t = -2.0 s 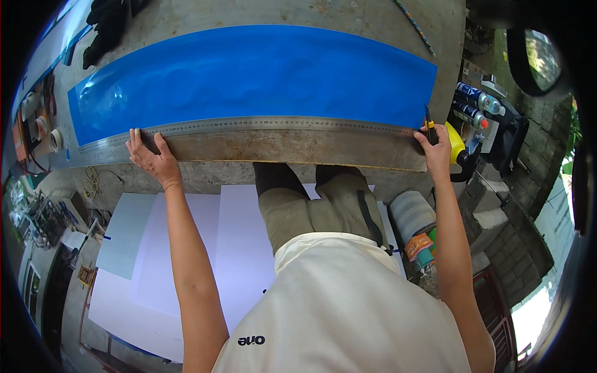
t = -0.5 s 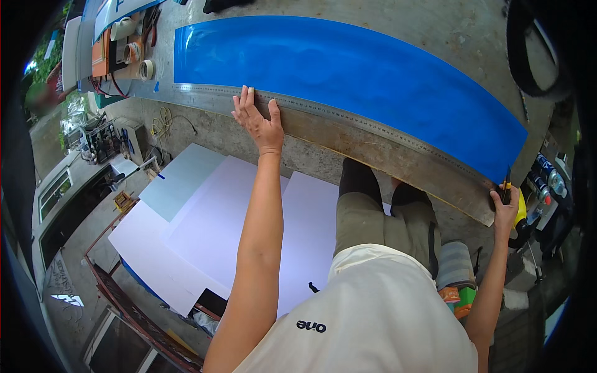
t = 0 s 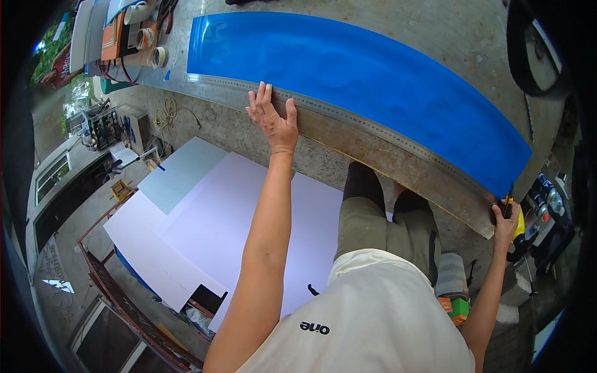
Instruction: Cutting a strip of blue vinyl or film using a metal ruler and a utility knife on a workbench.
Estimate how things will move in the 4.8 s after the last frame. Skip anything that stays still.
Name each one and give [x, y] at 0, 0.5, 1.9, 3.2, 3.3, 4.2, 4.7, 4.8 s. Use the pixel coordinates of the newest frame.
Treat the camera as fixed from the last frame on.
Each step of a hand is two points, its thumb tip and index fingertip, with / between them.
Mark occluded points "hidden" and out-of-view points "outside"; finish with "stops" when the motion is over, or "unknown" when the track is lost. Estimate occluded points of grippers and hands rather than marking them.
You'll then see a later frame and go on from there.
long metal ruler: [362, 123] [385, 135] [396, 139] [370, 124] [371, 124] [377, 131] [374, 125] [370, 124]

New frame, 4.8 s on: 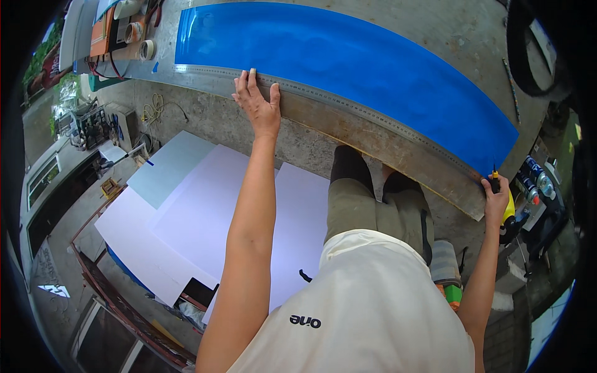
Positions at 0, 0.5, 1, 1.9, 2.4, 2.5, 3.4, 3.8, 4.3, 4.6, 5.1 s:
long metal ruler: [353, 108] [345, 105] [344, 105] [349, 114] [317, 96] [319, 95] [272, 78] [275, 81] [274, 82] [273, 83] [283, 85]
yellow and black utility knife: [494, 179] [495, 180] [496, 182] [497, 184] [504, 174] [496, 154] [204, 64] [207, 63] [205, 64] [201, 64] [219, 65]
right hand: [484, 179]/[491, 178] [485, 179]/[492, 178] [486, 181]/[493, 180] [487, 184]/[495, 183] [493, 178]/[502, 169] [489, 166]/[495, 149] [218, 68]/[200, 58] [221, 67]/[203, 56] [219, 67]/[202, 57] [213, 67]/[201, 57] [234, 70]/[219, 58]

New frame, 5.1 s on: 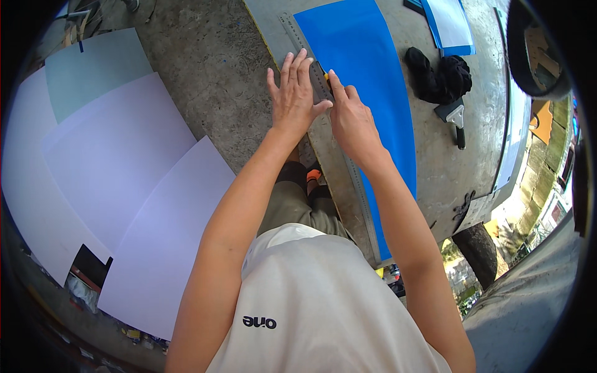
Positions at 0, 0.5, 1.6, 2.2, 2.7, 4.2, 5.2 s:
long metal ruler: [343, 149] [342, 131] [339, 141] [342, 154] [338, 148] [344, 179] [347, 186]
yellow and black utility knife: [327, 79] [343, 114] [350, 138] [367, 196] [367, 195] [373, 234] [378, 255]
left hand: [327, 101]/[311, 59] [328, 98]/[308, 54] [349, 152]/[340, 118] [345, 149]/[333, 112] [358, 196]/[355, 172] [346, 242]/[364, 233] [343, 240]/[363, 232]
right hand: [337, 107]/[334, 75] [352, 139]/[350, 109] [357, 164]/[358, 135] [371, 216]/[373, 193] [369, 214]/[372, 193] [373, 246]/[378, 232] [378, 267]/[381, 254]

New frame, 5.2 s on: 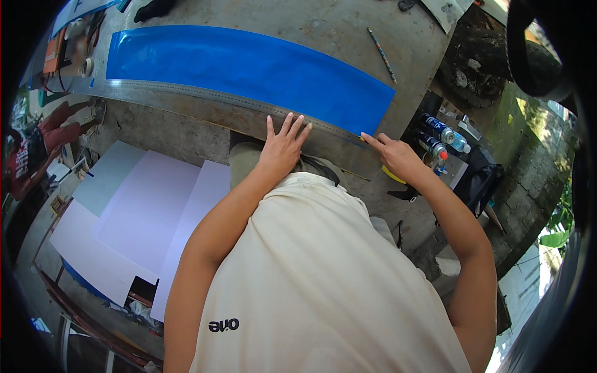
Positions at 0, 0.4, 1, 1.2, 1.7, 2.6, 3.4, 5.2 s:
yellow and black utility knife: [364, 139] [373, 143] [381, 137] [380, 137] [380, 142] [382, 147] [383, 149] [399, 154]
right hand: [383, 154]/[364, 134] [392, 159]/[374, 138] [382, 157]/[382, 136] [372, 152]/[381, 140] [372, 150]/[382, 139] [374, 154]/[384, 145] [374, 155]/[384, 148] [388, 158]/[397, 152]

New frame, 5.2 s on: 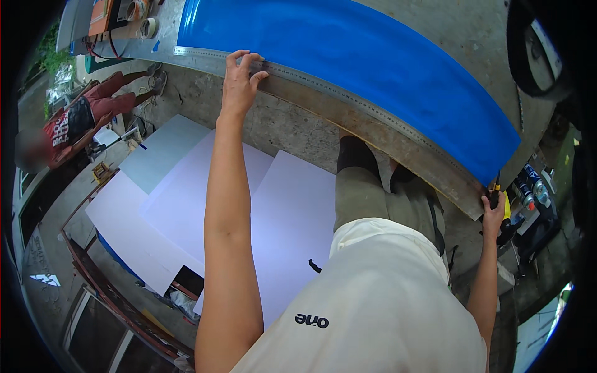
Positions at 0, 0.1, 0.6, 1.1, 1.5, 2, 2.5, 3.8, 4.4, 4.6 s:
left hand: [262, 71]/[257, 55] [262, 71]/[257, 57] [264, 71]/[259, 58] [265, 71]/[260, 59] [266, 70]/[261, 60] [258, 70]/[254, 57] [239, 67]/[238, 55] [231, 64]/[236, 53] [235, 64]/[236, 52] [237, 63]/[236, 53]

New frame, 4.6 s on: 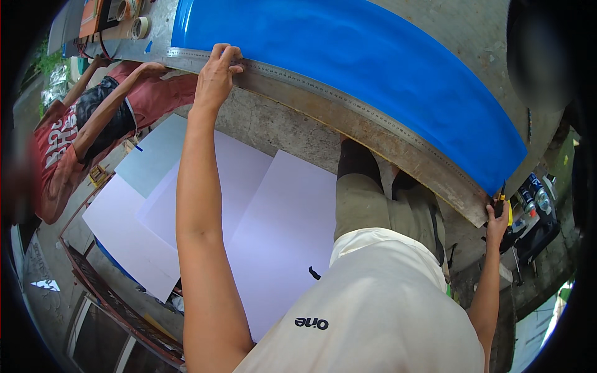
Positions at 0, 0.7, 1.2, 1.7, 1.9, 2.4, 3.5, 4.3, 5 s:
long metal ruler: [351, 103] [352, 103] [352, 103] [352, 103] [352, 104] [353, 103] [361, 107] [398, 131] [398, 130]
left hand: [238, 64]/[237, 53] [237, 64]/[236, 53] [237, 64]/[237, 52] [238, 63]/[239, 52] [236, 64]/[238, 53] [239, 62]/[238, 52] [237, 63]/[239, 51] [252, 72]/[243, 55] [252, 72]/[242, 58]

